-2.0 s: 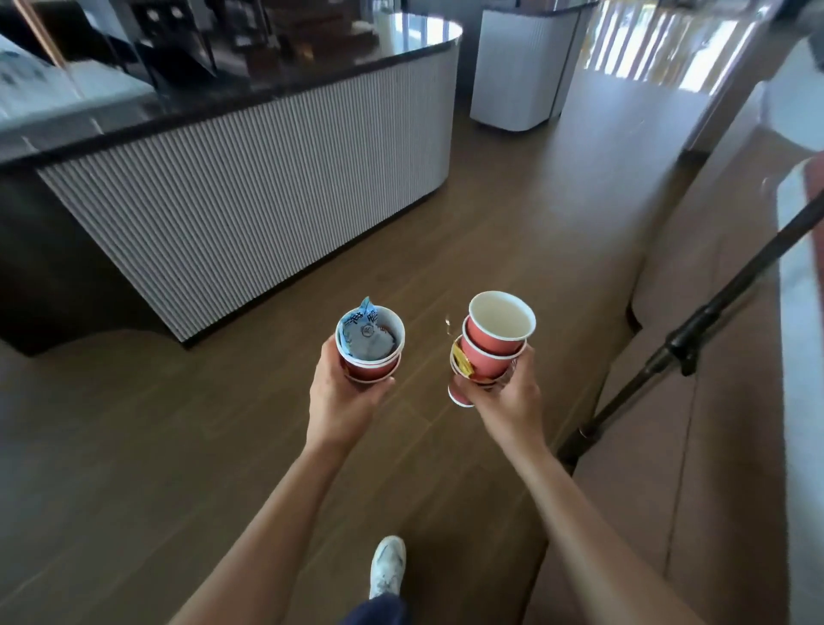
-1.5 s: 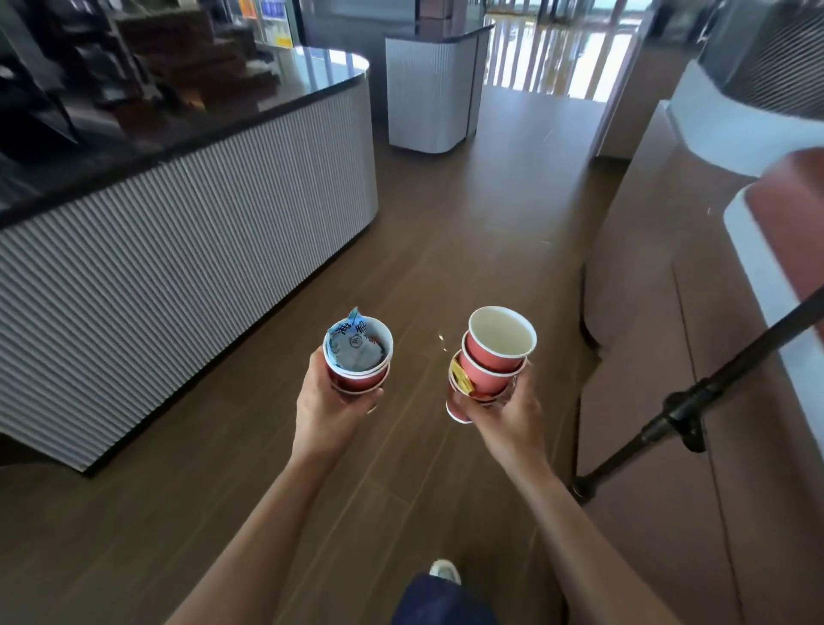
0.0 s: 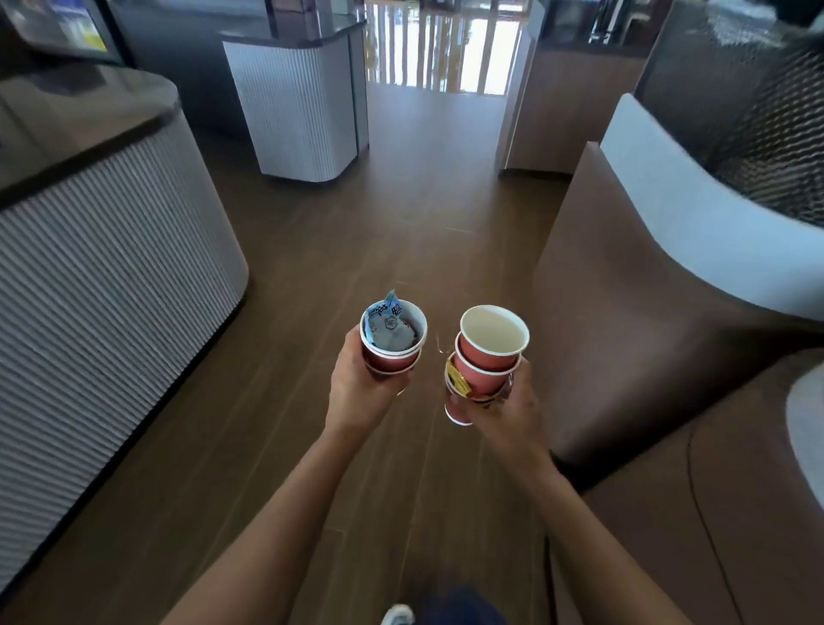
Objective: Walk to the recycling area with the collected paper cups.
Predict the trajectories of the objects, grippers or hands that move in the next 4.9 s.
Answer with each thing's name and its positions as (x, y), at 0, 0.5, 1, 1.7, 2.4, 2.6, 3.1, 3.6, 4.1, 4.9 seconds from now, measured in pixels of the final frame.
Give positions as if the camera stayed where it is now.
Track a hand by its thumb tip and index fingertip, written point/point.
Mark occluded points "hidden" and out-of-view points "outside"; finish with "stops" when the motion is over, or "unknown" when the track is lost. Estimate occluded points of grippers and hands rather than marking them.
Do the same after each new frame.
stack of red paper cups with blue wrapper: (393, 340) (442, 226) (443, 169) (421, 107) (435, 71) (432, 67) (420, 48) (424, 37) (427, 27) (419, 18)
stack of red paper cups with yellow wrapper: (484, 365) (510, 231) (497, 173) (471, 111) (473, 75) (467, 72) (453, 55) (452, 44) (453, 28) (443, 19)
left hand: (412, 374)/(383, 323) (457, 251)/(436, 214) (457, 189)/(437, 161) (429, 126)/(419, 99) (442, 85)/(432, 64) (439, 79)/(428, 60) (427, 59)/(419, 44) (430, 46)/(423, 32) (433, 36)/(425, 24) (425, 23)/(417, 17)
right hand: (450, 398)/(492, 350) (488, 253)/(515, 221) (482, 190)/(502, 165) (456, 123)/(475, 108) (463, 85)/(476, 72) (457, 80)/(470, 69) (443, 62)/(456, 53) (444, 50)/(455, 41) (446, 32)/(456, 29) (436, 24)/(446, 18)

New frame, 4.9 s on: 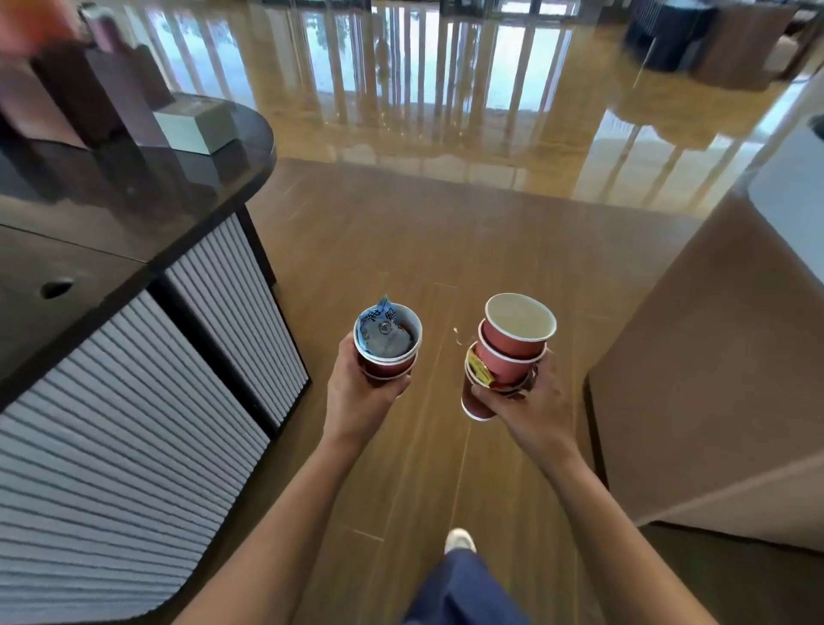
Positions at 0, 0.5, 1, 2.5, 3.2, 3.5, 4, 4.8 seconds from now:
stack of red paper cups with blue wrapper: (386, 344) (413, 207) (391, 153) (326, 63) (279, 43) (266, 38) (242, 33) (196, 16)
stack of red paper cups with yellow wrapper: (506, 354) (495, 209) (451, 149) (365, 55) (317, 39) (301, 34) (274, 26) (225, 12)
left hand: (412, 381)/(376, 331) (431, 232)/(406, 197) (407, 172)/(385, 145) (339, 72)/(321, 60) (292, 52)/(275, 39) (278, 47)/(262, 35) (254, 40)/(237, 31) (207, 23)/(192, 12)
right hand: (473, 389)/(519, 341) (477, 235)/(501, 204) (438, 169)/(455, 142) (360, 67)/(366, 52) (313, 48)/(318, 37) (298, 44)/(301, 32) (273, 34)/(275, 25) (222, 19)/(225, 11)

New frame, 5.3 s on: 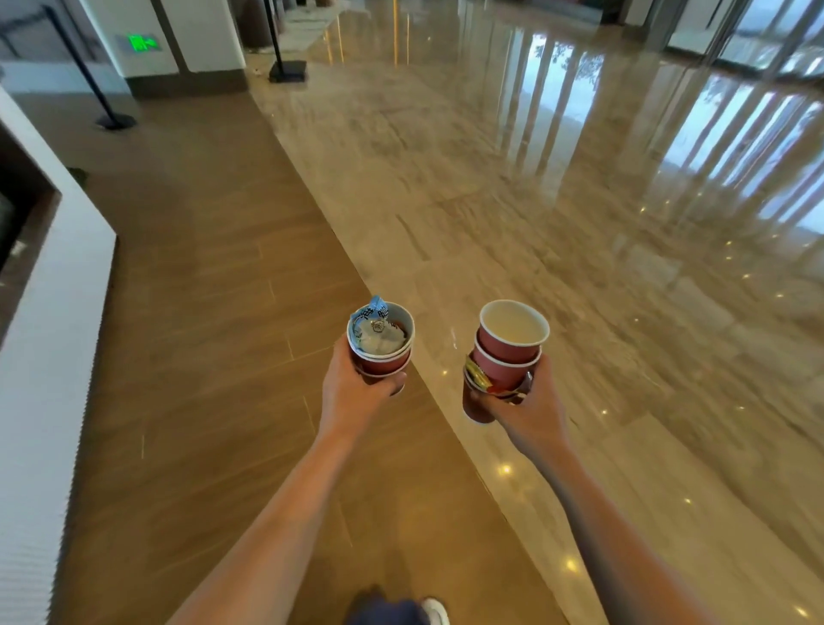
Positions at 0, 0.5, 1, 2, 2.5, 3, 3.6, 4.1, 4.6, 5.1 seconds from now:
stack of red paper cups with blue wrapper: (381, 343) (401, 224) (416, 156) (456, 87) (461, 65) (471, 50) (473, 36) (476, 26) (488, 15) (491, 8)
stack of red paper cups with yellow wrapper: (502, 360) (483, 230) (484, 164) (499, 93) (497, 68) (506, 54) (504, 42) (508, 30) (515, 17) (513, 10)
left hand: (408, 375)/(372, 326) (418, 247)/(393, 215) (427, 174)/(409, 148) (464, 100)/(454, 82) (467, 75)/(458, 61) (478, 58)/(469, 47) (477, 44)/(470, 33) (480, 33)/(474, 24) (492, 20)/(486, 14) (494, 14)/(490, 6)
right hand: (471, 394)/(512, 344) (461, 250)/(490, 219) (465, 179)/(492, 160) (488, 105)/(503, 88) (486, 76)/(501, 65) (497, 61)/(509, 53) (496, 49)/(507, 41) (499, 35)/(511, 29) (507, 22)/(517, 16) (507, 14)/(516, 9)

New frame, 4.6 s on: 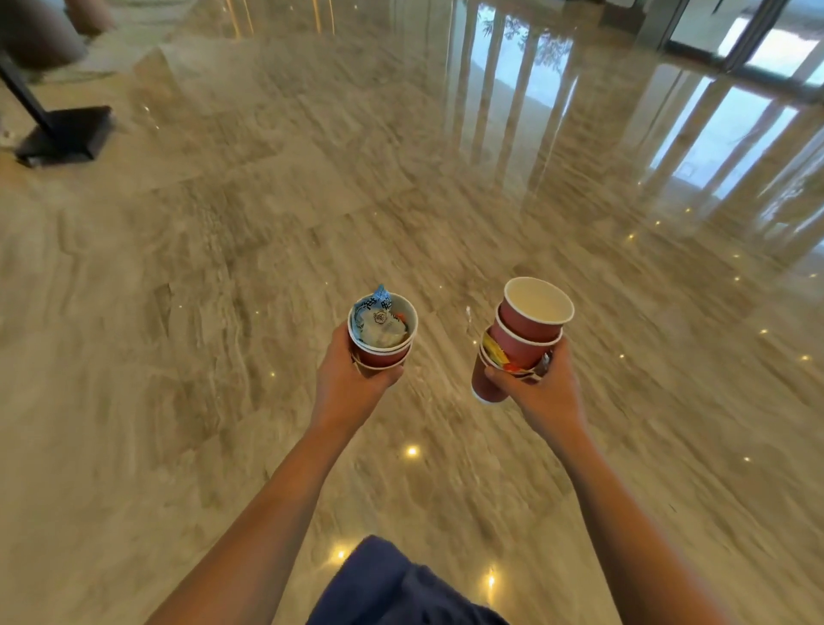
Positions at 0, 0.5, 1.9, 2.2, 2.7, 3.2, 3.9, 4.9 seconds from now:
stack of red paper cups with blue wrapper: (382, 334) (404, 186) (459, 34) (459, 18) (472, 1) outside outside outside
stack of red paper cups with yellow wrapper: (520, 339) (491, 193) (504, 42) (498, 28) (509, 7) outside outside outside
left hand: (404, 370)/(371, 321) (418, 210)/(399, 177) (467, 47)/(456, 29) (467, 30)/(457, 14) (477, 12)/outside outside outside outside
right hand: (485, 373)/(529, 327) (467, 213)/(499, 186) (490, 51)/(509, 40) (485, 37)/(502, 27) (498, 15)/(512, 5) (500, 4)/outside outside outside

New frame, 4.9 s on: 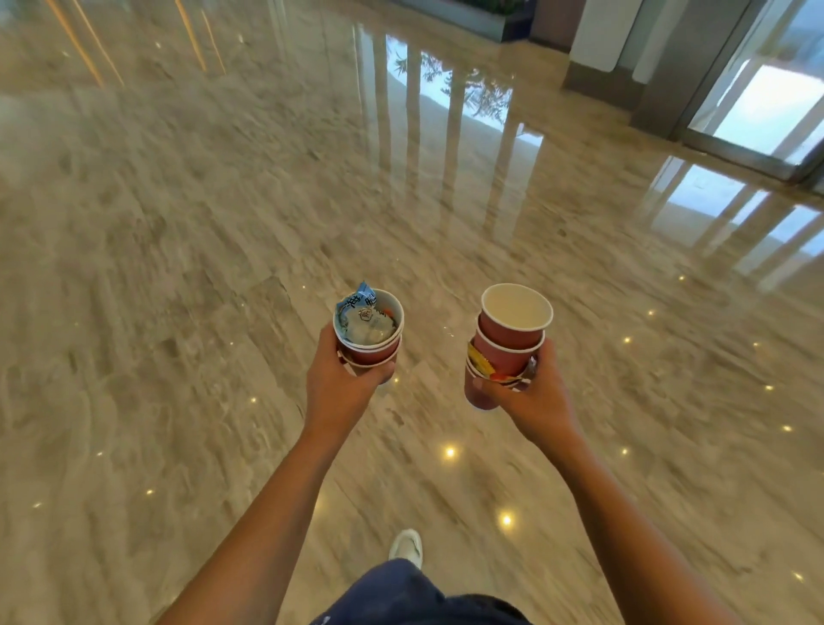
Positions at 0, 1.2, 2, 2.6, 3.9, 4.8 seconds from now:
stack of red paper cups with blue wrapper: (369, 331) (430, 95) (442, 33) (452, 12) outside outside
stack of red paper cups with yellow wrapper: (505, 345) (496, 103) (489, 43) (489, 18) outside outside
left hand: (396, 365)/(359, 318) (442, 113)/(426, 86) (450, 48)/(441, 26) (460, 25)/(451, 7) outside outside
right hand: (474, 382)/(515, 328) (480, 119)/(503, 97) (476, 54)/(493, 40) (481, 27)/(493, 14) outside outside

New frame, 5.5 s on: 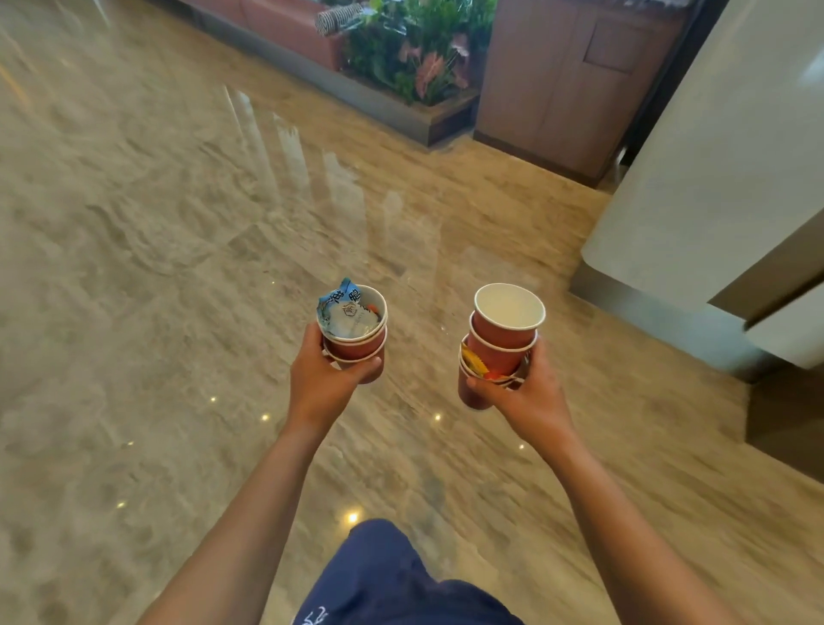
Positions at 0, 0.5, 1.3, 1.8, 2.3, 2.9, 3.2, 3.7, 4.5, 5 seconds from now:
stack of red paper cups with blue wrapper: (353, 327) (367, 172) (424, 69) (442, 31) (464, 3) outside outside outside outside outside
stack of red paper cups with yellow wrapper: (498, 345) (482, 191) (494, 81) (501, 39) (515, 13) outside outside outside outside outside
left hand: (383, 362)/(347, 315) (386, 199)/(362, 164) (434, 89)/(421, 64) (449, 47)/(439, 26) (469, 20)/outside outside outside outside outside outside
right hand: (469, 384)/(506, 331) (457, 215)/(489, 186) (477, 97)/(498, 77) (486, 54)/(506, 36) (500, 24)/(519, 10) outside outside outside outside outside

